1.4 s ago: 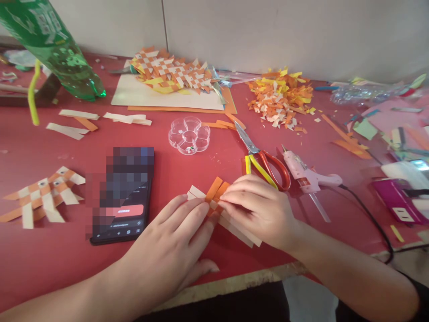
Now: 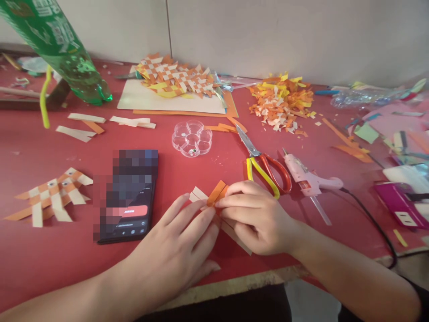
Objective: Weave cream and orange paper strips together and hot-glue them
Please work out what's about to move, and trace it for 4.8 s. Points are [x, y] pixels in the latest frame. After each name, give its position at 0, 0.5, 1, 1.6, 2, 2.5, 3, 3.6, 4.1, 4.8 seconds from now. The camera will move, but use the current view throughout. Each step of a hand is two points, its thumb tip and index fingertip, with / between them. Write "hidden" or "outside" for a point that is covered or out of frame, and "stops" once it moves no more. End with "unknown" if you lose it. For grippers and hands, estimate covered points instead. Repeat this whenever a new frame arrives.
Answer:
woven cream and orange paper strips: [215, 202] [213, 201] [219, 210] [217, 209] [217, 208] [218, 208] [218, 210] stops
cream paper strip: [123, 121] [123, 121] [123, 121] [116, 121] [122, 141] [121, 146] [180, 163] [228, 220] [228, 225] [225, 221]
small bunch of cream paper strips: [141, 123] [141, 123] [141, 123] [129, 129] [127, 134] [134, 130] [140, 126] stops
right hand: [235, 215]/[222, 223] [227, 220]/[218, 224] [146, 118]/[150, 119] [132, 122]/[127, 115] [139, 131]/[132, 128] [129, 147]/[128, 138] [169, 149]/[167, 153] [226, 200]/[221, 188] [225, 202]/[218, 204] [228, 208]/[217, 208]

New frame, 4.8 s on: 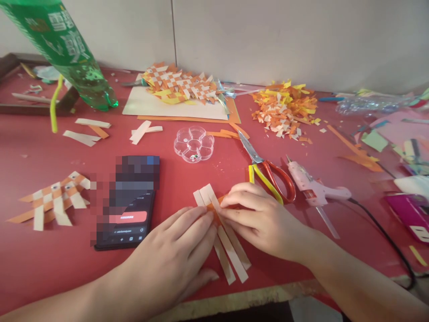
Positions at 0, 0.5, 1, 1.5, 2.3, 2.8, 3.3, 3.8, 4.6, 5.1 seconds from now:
pink hot glue gun: [310, 185] [310, 185] [310, 185] [310, 185] [310, 185] [310, 185] [307, 185] [294, 216] [269, 205] [264, 201]
left hand: [217, 267]/[217, 226] [217, 266]/[219, 224] [218, 267]/[217, 226] [218, 267]/[219, 223] [224, 282]/[221, 227] [223, 280]/[221, 225] [225, 285]/[222, 225] [227, 280]/[223, 224] stops
right hand: [229, 217]/[217, 216] [228, 218]/[214, 216] [228, 217]/[215, 214] [232, 217]/[218, 206] [232, 219]/[219, 202] [272, 195]/[259, 182] [323, 196]/[312, 178] [292, 218]/[287, 221] [279, 213]/[292, 213] [279, 205]/[290, 213]

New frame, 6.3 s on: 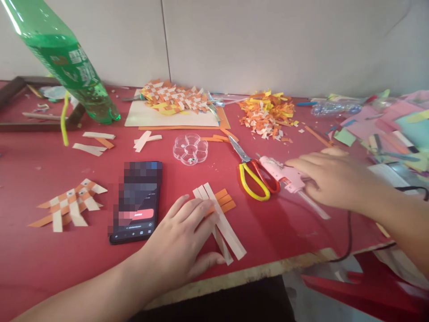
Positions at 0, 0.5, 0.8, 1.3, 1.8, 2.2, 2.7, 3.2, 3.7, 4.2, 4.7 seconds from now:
left hand: [224, 256]/[220, 217] [223, 255]/[218, 217] [223, 254]/[219, 213] [214, 242]/[220, 213] [209, 230]/[209, 219] [213, 230]/[212, 214] [218, 234]/[218, 208] [219, 237]/[217, 207] [218, 238]/[218, 206] [220, 242]/[218, 208] [201, 220]/[210, 207]
right hand: [307, 176]/[291, 172] [279, 184]/[265, 180] [224, 201]/[215, 203] [222, 206]/[216, 203] [220, 206]/[215, 202] [221, 204]/[215, 202] [221, 204]/[215, 202] [222, 204]/[217, 204] [222, 204]/[217, 203] [221, 204]/[217, 203] [230, 195]/[222, 195]

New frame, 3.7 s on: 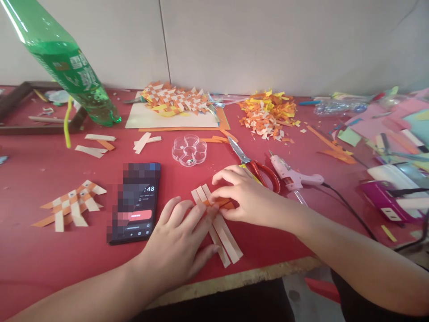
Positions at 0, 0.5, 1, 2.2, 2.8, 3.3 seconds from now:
woven cream and orange paper strips: [213, 210] [213, 209] [214, 210] [212, 209] [212, 195] [214, 201]
cream paper strip: [223, 223] [223, 222] [222, 221] [203, 192] [221, 175] [229, 188]
left hand: [215, 240]/[216, 208] [218, 244]/[215, 209] [198, 221]/[207, 209] [215, 207]/[210, 215] [207, 198]/[203, 200] [200, 204]/[208, 198]
right hand: [220, 205]/[215, 204] [219, 205]/[215, 204] [228, 197]/[220, 196] [239, 194]/[226, 201] [231, 198]/[249, 198] [224, 202]/[221, 204]

